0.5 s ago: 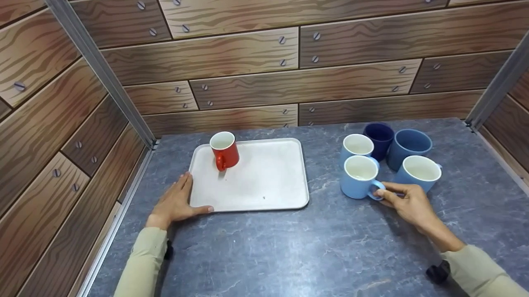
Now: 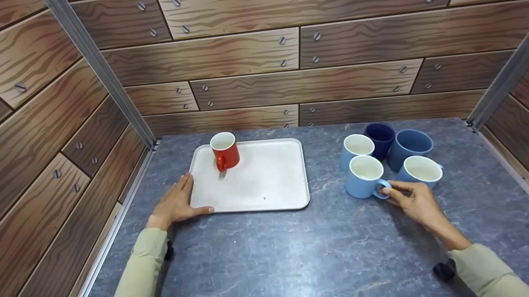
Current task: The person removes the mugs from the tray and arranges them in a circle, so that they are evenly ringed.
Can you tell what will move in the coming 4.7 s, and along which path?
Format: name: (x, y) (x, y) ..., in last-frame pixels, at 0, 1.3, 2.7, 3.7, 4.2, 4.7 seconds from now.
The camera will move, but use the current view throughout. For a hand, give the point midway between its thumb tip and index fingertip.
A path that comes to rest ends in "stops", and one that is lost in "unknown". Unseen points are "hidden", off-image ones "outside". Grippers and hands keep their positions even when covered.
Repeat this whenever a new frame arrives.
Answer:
right hand: (388, 188) (392, 174) (282, 151) (232, 166) (225, 167) (232, 165)

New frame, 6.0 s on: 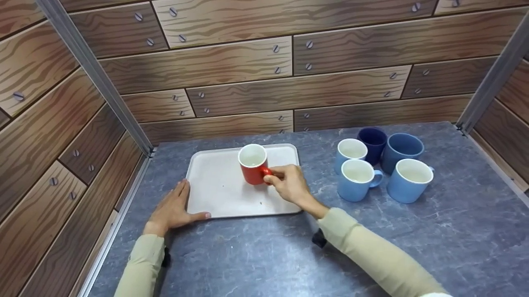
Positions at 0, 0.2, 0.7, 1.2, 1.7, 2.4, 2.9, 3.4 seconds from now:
red mug with white interior: (254, 164) (262, 168) (289, 183) (315, 197) (347, 211) (383, 203) (388, 197) (388, 195)
right hand: (272, 179) (281, 183) (309, 199) (339, 211) (374, 224) (410, 217) (412, 211) (412, 207)

